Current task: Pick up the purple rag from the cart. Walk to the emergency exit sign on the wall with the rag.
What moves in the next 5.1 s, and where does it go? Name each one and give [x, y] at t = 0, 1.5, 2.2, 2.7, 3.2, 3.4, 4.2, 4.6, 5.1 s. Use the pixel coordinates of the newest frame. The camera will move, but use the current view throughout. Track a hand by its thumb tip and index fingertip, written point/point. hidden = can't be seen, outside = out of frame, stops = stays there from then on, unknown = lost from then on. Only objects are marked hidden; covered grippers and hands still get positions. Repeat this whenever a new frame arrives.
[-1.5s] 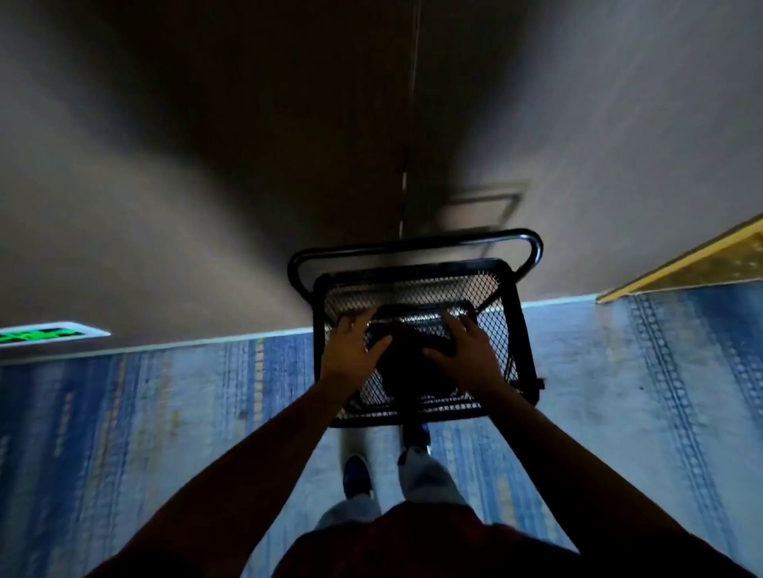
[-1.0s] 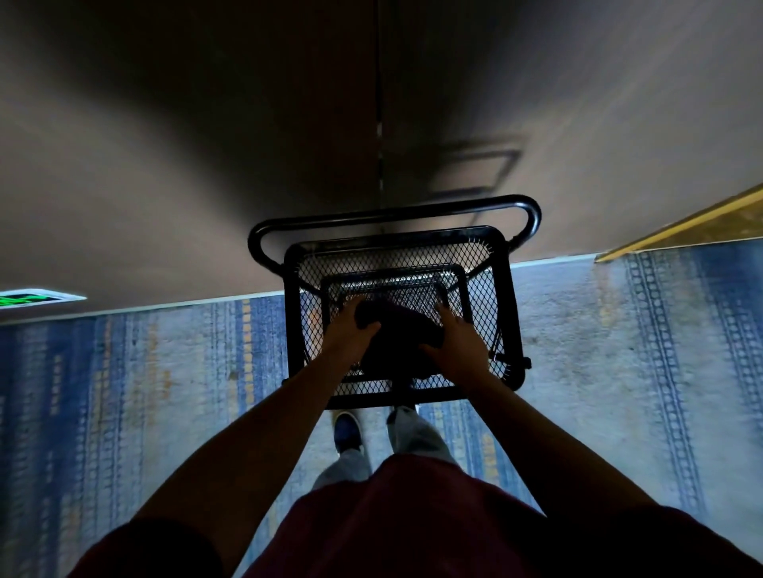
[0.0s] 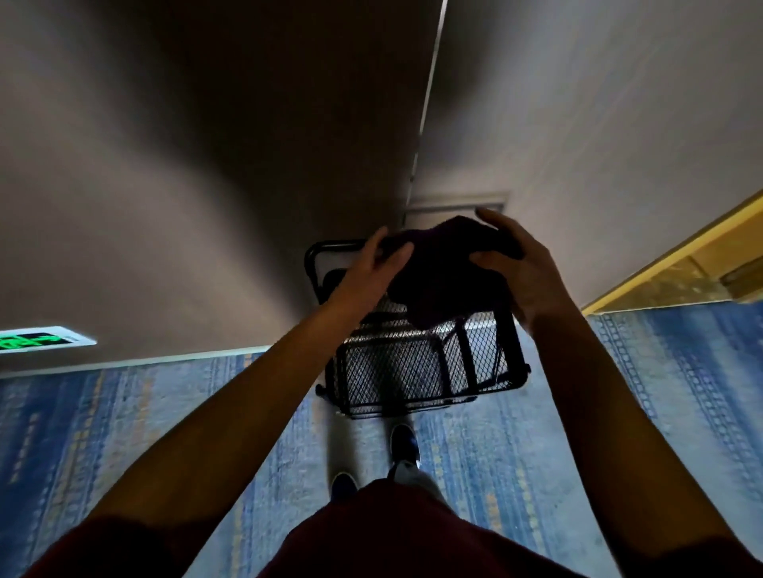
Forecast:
purple rag: [446, 269] [510, 239] [23, 484] outside outside outside outside outside outside
left hand: [411, 247]/[394, 230] [456, 171]/[459, 112] [21, 499]/outside outside outside outside outside outside outside
right hand: [472, 261]/[475, 214] [546, 217]/[595, 147] [48, 457]/[29, 360] outside outside outside outside outside outside

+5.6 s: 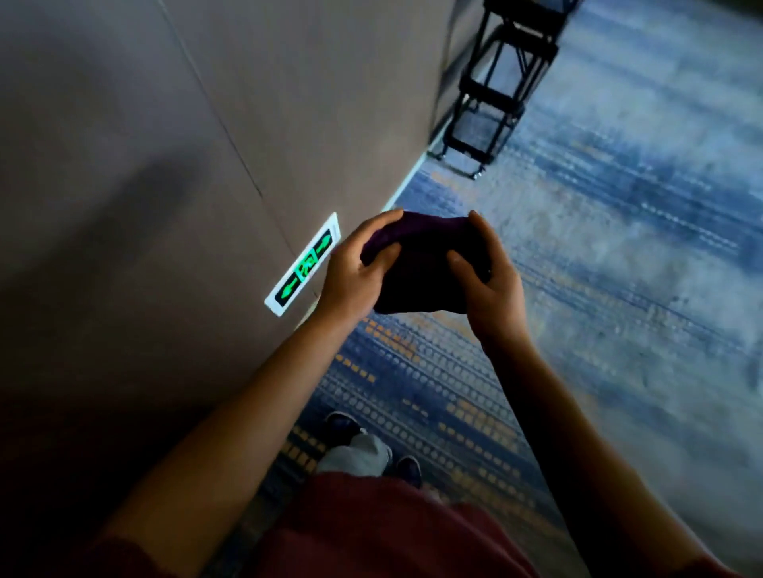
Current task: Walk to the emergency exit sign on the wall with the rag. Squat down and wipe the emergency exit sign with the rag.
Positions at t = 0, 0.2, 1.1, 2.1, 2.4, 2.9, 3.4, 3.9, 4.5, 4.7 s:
purple rag: [424, 261] [426, 310] [394, 303] [352, 284] [338, 282] [328, 299] [339, 294] [347, 291] [342, 287] [338, 287]
left hand: [393, 251]/[399, 217] [399, 291]/[408, 261] [382, 284]/[390, 266] [345, 276]/[348, 266] [332, 277]/[334, 268] [319, 294]/[318, 282] [328, 290]/[322, 273] [346, 277]/[336, 256] [343, 278]/[332, 259] [336, 278]/[326, 260]
right hand: [450, 259]/[468, 217] [453, 307]/[462, 273] [419, 309]/[424, 286] [363, 286]/[367, 270] [350, 281]/[350, 265] [341, 293]/[340, 282] [351, 283]/[352, 274] [349, 273]/[357, 255] [346, 277]/[349, 265] [341, 274]/[346, 262]

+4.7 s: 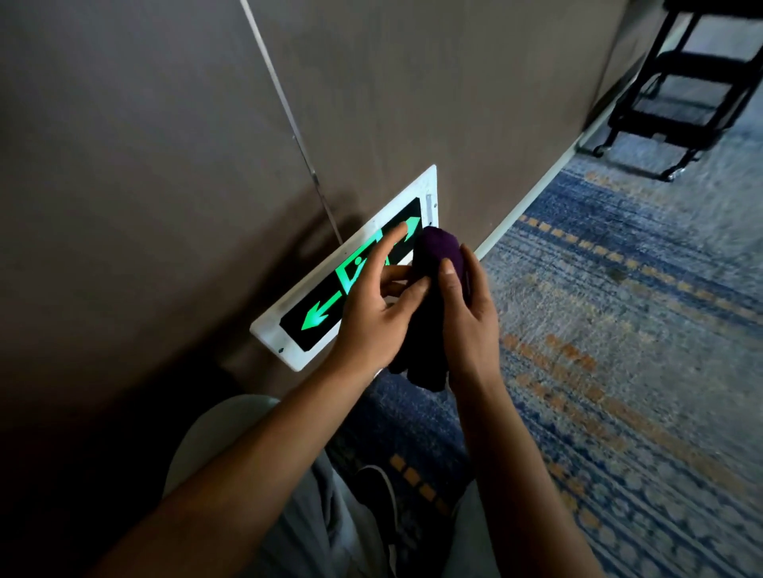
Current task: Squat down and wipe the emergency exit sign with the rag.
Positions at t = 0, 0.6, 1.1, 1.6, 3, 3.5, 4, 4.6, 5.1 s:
purple rag: [430, 304] [447, 278] [424, 229] [398, 218] [421, 218] [388, 245] [388, 234] [385, 250] [385, 239]
left hand: [426, 279]/[406, 228] [381, 201]/[390, 150] [363, 159]/[388, 96] [345, 178]/[374, 132] [351, 189]/[385, 147] [351, 191]/[385, 151] [323, 210]/[344, 164] [310, 212]/[332, 174] [305, 222]/[329, 173]
right hand: [444, 263]/[456, 241] [452, 243]/[465, 231] [437, 194]/[454, 189] [407, 196]/[433, 179] [449, 186]/[464, 171] [397, 213]/[416, 194] [395, 203]/[416, 188] [390, 218]/[409, 198] [389, 215]/[413, 188]

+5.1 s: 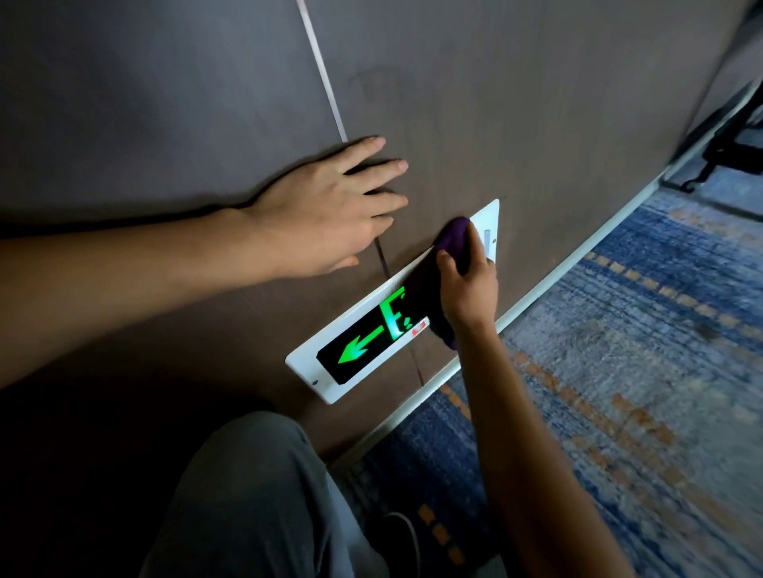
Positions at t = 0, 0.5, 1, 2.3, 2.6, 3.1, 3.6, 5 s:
purple rag: [436, 277] [396, 334] [356, 350] [310, 373] [324, 343] [313, 389] [334, 404] [343, 403]
left hand: [354, 256]/[384, 207] [342, 263]/[381, 216] [315, 270]/[362, 206] [277, 299]/[317, 246] [279, 301]/[319, 247] [280, 303]/[318, 253] [280, 302]/[318, 256] [314, 304]/[341, 259]
right hand: [443, 251]/[472, 224] [402, 299]/[430, 264] [366, 326]/[397, 293] [298, 371]/[326, 329] [326, 340]/[358, 299] [310, 401]/[321, 358] [324, 426]/[329, 382] [332, 404]/[369, 375]

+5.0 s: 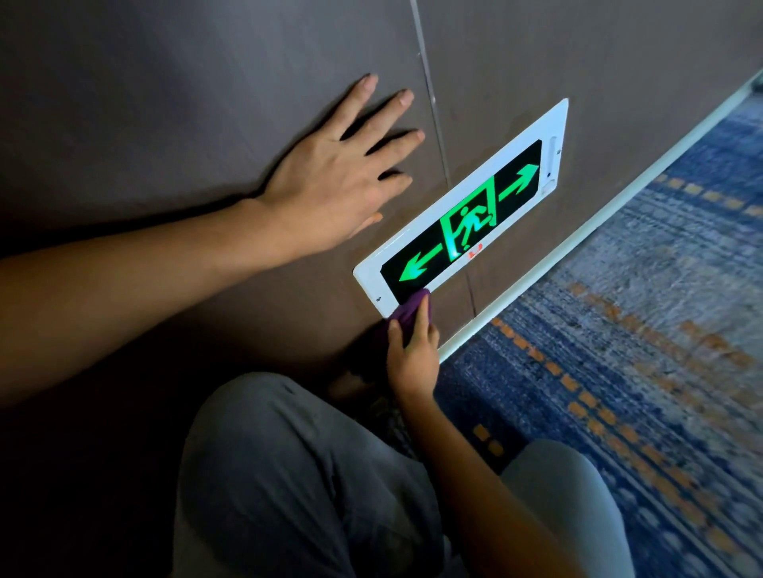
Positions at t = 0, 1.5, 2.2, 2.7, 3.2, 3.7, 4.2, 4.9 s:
purple rag: [403, 322] [395, 339] [427, 295] [485, 256] [482, 261] [466, 280] [484, 261] [507, 238]
left hand: [380, 210]/[406, 162] [399, 210]/[413, 176] [411, 190]/[447, 171] [440, 175]/[467, 140] [452, 168]/[472, 152] [453, 168]/[466, 146] [459, 161]/[472, 135] [466, 151]/[465, 134]
right hand: [393, 322]/[427, 296] [388, 338]/[420, 307] [432, 287]/[458, 263] [502, 236]/[523, 220] [505, 237]/[522, 225] [485, 256]/[500, 243] [498, 238]/[515, 224] [528, 209]/[537, 194]

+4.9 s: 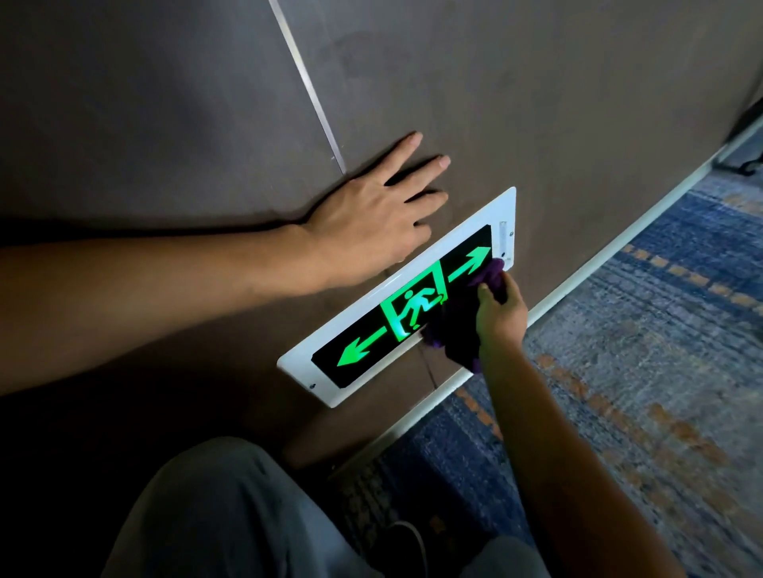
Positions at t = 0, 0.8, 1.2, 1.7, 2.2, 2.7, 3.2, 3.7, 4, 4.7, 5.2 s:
purple rag: [463, 316] [476, 245] [477, 286] [460, 297] [467, 316] [473, 291] [506, 253] [481, 335] [505, 284] [435, 285] [357, 354]
left hand: [404, 240]/[405, 221] [409, 239]/[419, 220] [407, 237]/[415, 224] [404, 239]/[415, 223] [402, 239]/[415, 223] [406, 238]/[421, 220] [408, 239]/[425, 221] [404, 238]/[416, 221] [409, 235]/[416, 219] [416, 236]/[439, 213] [406, 237]/[417, 221]
right hand: [484, 288]/[494, 271] [508, 206]/[521, 183] [502, 257]/[508, 245] [486, 265]/[494, 249] [497, 288]/[498, 286] [496, 269]/[503, 254] [522, 232]/[528, 203] [493, 308]/[502, 302] [525, 254]/[543, 237] [418, 313]/[438, 281] [344, 381]/[356, 345]

